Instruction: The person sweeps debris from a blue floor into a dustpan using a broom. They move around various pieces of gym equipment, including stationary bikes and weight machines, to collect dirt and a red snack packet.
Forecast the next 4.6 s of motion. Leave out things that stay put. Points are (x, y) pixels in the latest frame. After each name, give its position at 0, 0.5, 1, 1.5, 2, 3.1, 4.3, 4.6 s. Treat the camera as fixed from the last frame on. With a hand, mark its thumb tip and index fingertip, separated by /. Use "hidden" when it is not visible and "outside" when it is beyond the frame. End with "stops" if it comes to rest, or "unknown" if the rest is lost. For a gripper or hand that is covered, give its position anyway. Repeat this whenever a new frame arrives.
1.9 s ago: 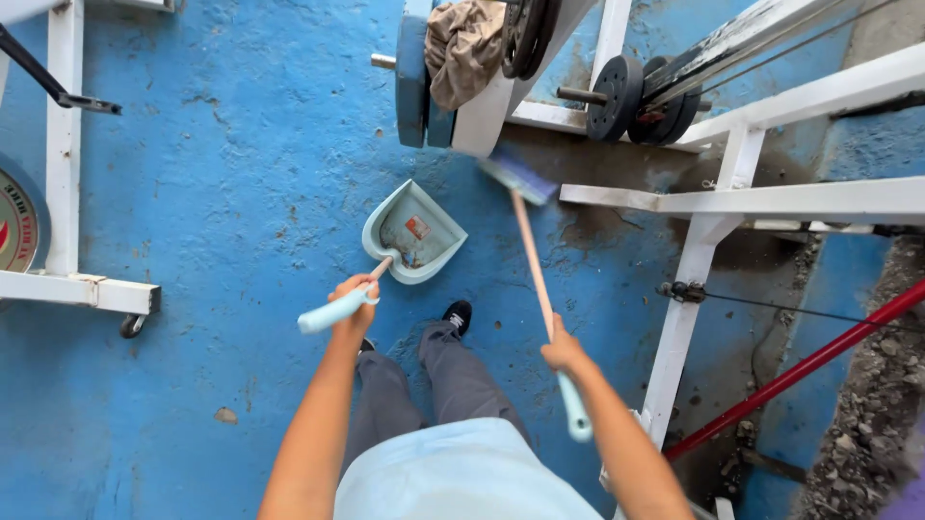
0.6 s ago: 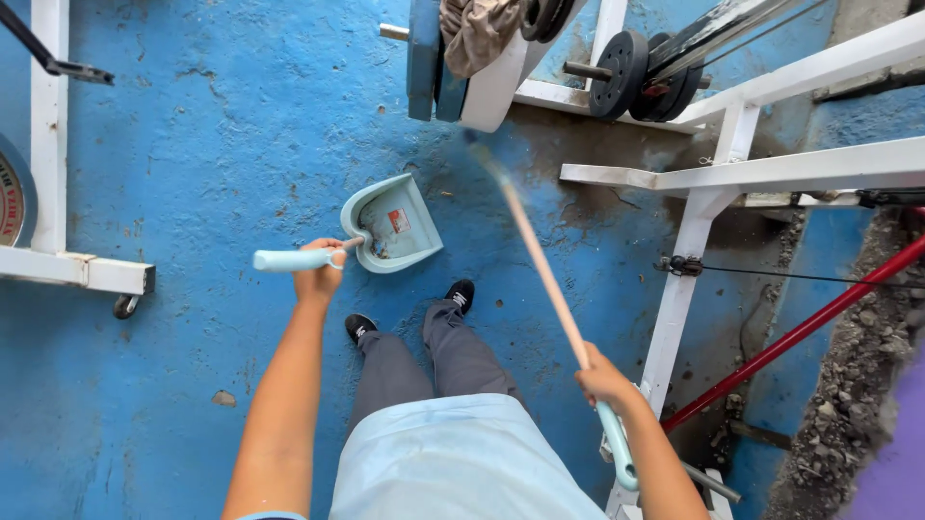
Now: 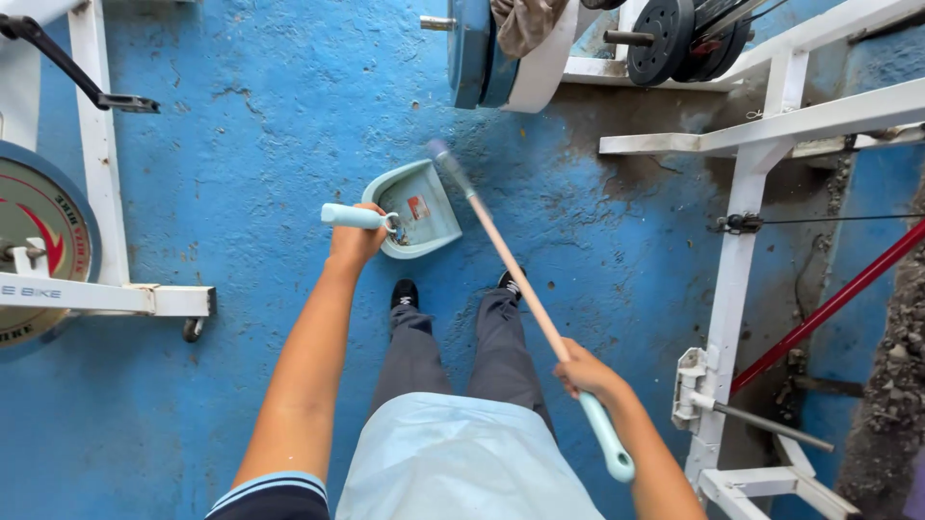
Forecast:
light blue long-handled dustpan: (408, 212) (387, 217) (349, 223) (337, 226) (325, 227) (383, 330) (346, 334) (338, 336)
broom with pink handle and purple bristles: (517, 274) (464, 295) (509, 235) (465, 289) (435, 253) (643, 383) (422, 414) (461, 393)
left hand: (385, 229)/(383, 218) (370, 235)/(372, 237) (299, 271)/(301, 271) (299, 269)/(300, 271) (303, 274)/(304, 274) (316, 376)/(320, 373) (326, 378)/(333, 375) (326, 384)/(333, 380)
right hand: (558, 373)/(554, 346) (462, 376)/(467, 363) (516, 301)/(520, 279) (509, 363)/(505, 334) (447, 327)/(461, 304) (628, 430)/(637, 426) (407, 501)/(433, 460) (438, 462)/(465, 429)

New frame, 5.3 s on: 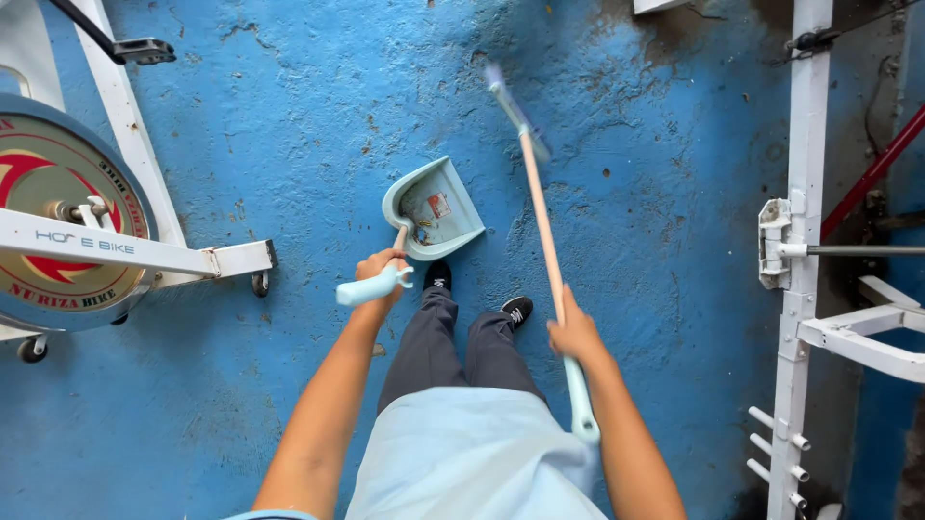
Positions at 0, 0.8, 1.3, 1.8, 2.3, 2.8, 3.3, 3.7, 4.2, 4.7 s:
light blue long-handled dustpan: (428, 215) (396, 235) (401, 301) (384, 369) (308, 441) (288, 457) (306, 458) (391, 405) (596, 334) (715, 300)
broom with pink handle and purple bristles: (548, 243) (534, 249) (511, 282) (514, 258) (444, 432) (411, 376) (404, 496) (496, 488) (669, 451) (775, 380)
left hand: (396, 261)/(402, 256) (384, 292)/(385, 286) (412, 336)/(407, 333) (380, 452)/(376, 446) (305, 491)/(307, 490) outside/(282, 512) outside/(295, 515) (338, 469)/(341, 464) (528, 366)/(528, 362) (672, 330)/(665, 321)
right hand: (549, 325)/(562, 290) (578, 335)/(569, 285) (565, 338)/(547, 295) (580, 308)/(553, 267) (496, 497)/(484, 453) (449, 435)/(441, 392) outside/(434, 498) outside (648, 512)/(663, 481) (742, 418)/(759, 399)

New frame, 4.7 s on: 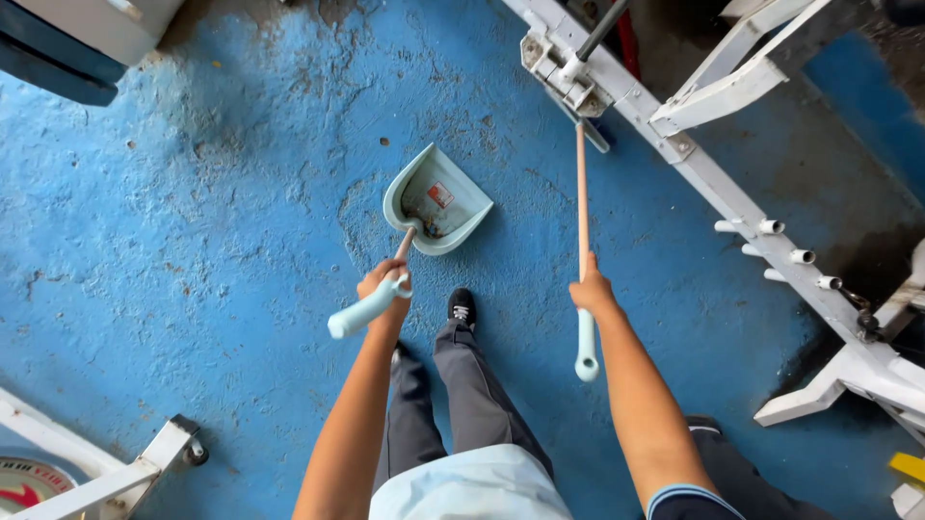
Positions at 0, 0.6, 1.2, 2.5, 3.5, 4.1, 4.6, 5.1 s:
light blue long-handled dustpan: (432, 207) (441, 190) (512, 167) (480, 164) (351, 95) outside outside outside
broom with pink handle and purple bristles: (582, 224) (568, 302) (638, 261) (556, 239) (477, 182) (490, 102) (469, 38) (432, 15)
left hand: (403, 272)/(407, 263) (426, 221)/(424, 217) (474, 196)/(475, 197) (448, 208)/(449, 211) (302, 110)/(305, 113) (265, 3)/(273, 18) (269, 31)/(270, 37) (180, 28)/(188, 33)
right hand: (572, 290)/(589, 254) (606, 413)/(603, 356) (602, 324)/(628, 300) (554, 309)/(568, 272) (522, 260)/(515, 217) (490, 197)/(499, 187) (461, 117)/(472, 103) (430, 83)/(444, 75)

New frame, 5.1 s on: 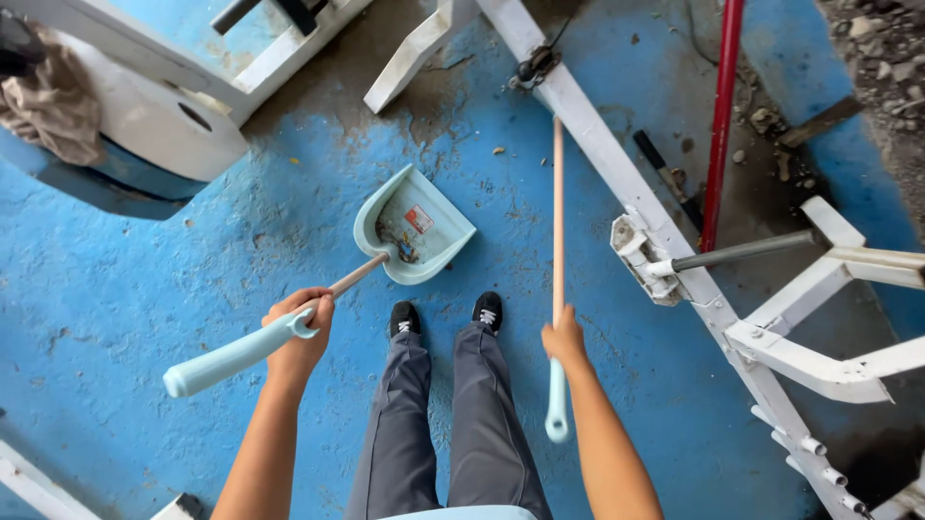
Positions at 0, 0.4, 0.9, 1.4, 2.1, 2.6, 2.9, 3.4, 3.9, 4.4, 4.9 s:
light blue long-handled dustpan: (408, 231) (383, 231) (398, 221) (417, 215) (403, 225) (372, 234) (359, 237) (343, 242) (314, 269) (311, 265) (305, 258)
broom with pink handle and purple bristles: (558, 253) (518, 320) (566, 294) (554, 276) (493, 301) (504, 274) (457, 337) (439, 354) (458, 292) (484, 248) (475, 309)
left hand: (328, 300)/(332, 297) (340, 290)/(344, 287) (327, 295)/(334, 300) (328, 295)/(333, 297) (334, 300)/(339, 300) (342, 289)/(343, 287) (345, 280)/(346, 280) (342, 280)/(353, 282) (311, 308)/(325, 308) (318, 304)/(318, 302) (309, 298)/(309, 299)
right hand: (545, 328)/(557, 313) (538, 411)/(538, 390) (510, 372)/(523, 368) (504, 354)/(515, 346) (438, 397)/(461, 381) (463, 341)/(461, 345) (454, 451)/(474, 402) (450, 441)/(454, 410) (467, 369)/(477, 346) (539, 338)/(534, 308) (550, 384)/(532, 352)

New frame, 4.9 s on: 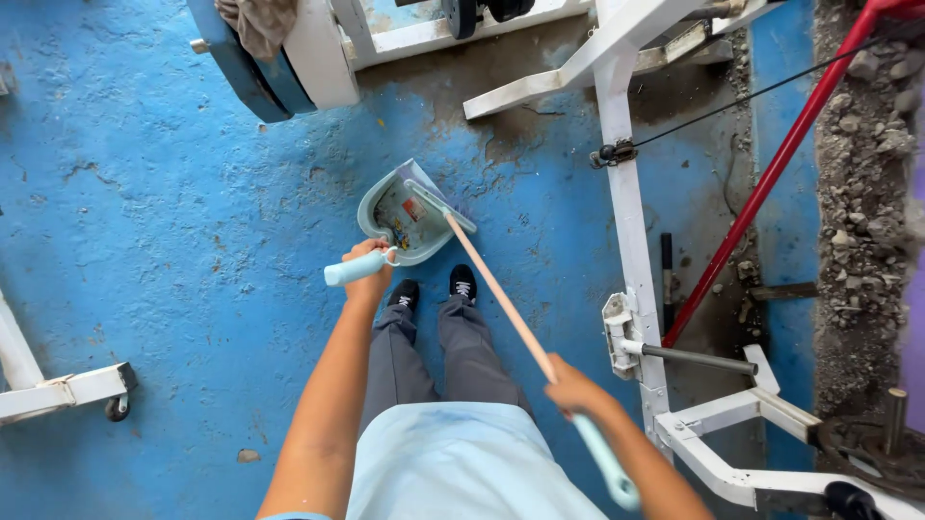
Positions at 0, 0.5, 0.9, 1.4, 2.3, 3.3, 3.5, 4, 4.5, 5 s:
light blue long-handled dustpan: (402, 221) (410, 201) (409, 195) (394, 211) (338, 266) (271, 239) (271, 230) (270, 231) (277, 230) (262, 238)
broom with pink handle and purple bristles: (515, 318) (565, 223) (558, 282) (512, 304) (441, 371) (396, 212) (388, 222) (392, 272) (423, 267) (407, 252)
left hand: (390, 252)/(389, 252) (392, 237)/(392, 238) (402, 231)/(406, 234) (387, 251)/(389, 247) (309, 302)/(307, 300) (279, 300)/(281, 293) (273, 283)/(272, 275) (260, 285)/(264, 279) (277, 292)/(277, 286) (207, 290)/(212, 292)
right hand: (551, 395)/(541, 368) (561, 275)/(563, 268) (599, 344)/(589, 320) (554, 361)/(542, 340) (462, 459)/(465, 428) (429, 263)/(428, 246) (416, 283)/(425, 245) (459, 328)/(449, 310) (473, 313)/(462, 299) (442, 310)/(437, 292)

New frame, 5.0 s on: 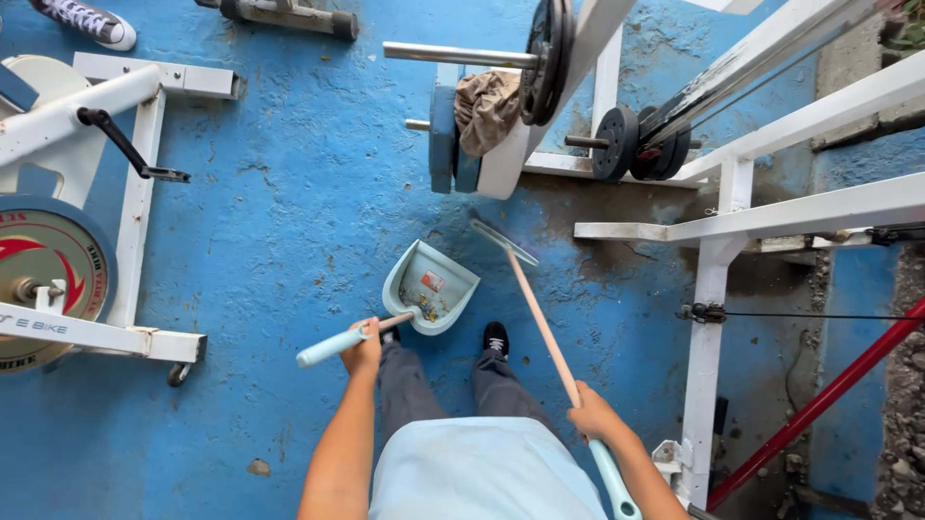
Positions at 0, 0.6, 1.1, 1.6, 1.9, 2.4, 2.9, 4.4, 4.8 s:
light blue long-handled dustpan: (428, 293) (309, 203) (253, 52) outside (241, 0) (242, 7) (247, 13) (291, 7) outside
broom with pink handle and purple bristles: (554, 350) (378, 243) (334, 71) (309, 28) (290, 40) (284, 46) (358, 6) (334, 61) outside
left hand: (373, 320)/(372, 322) (249, 228)/(249, 237) (208, 85)/(215, 99) (213, 19)/(216, 28) (201, 37)/(201, 37) (220, 44)/(222, 44) (190, 49)/(194, 47) (229, 20)/(241, 26) outside
right hand: (575, 412)/(568, 393) (391, 314)/(397, 286) (344, 125)/(355, 109) (312, 46)/(326, 52) (290, 61)/(301, 64) (275, 65)/(289, 65) (335, 32)/(366, 41) (323, 104)/(335, 106) (397, 3)/(417, 10)

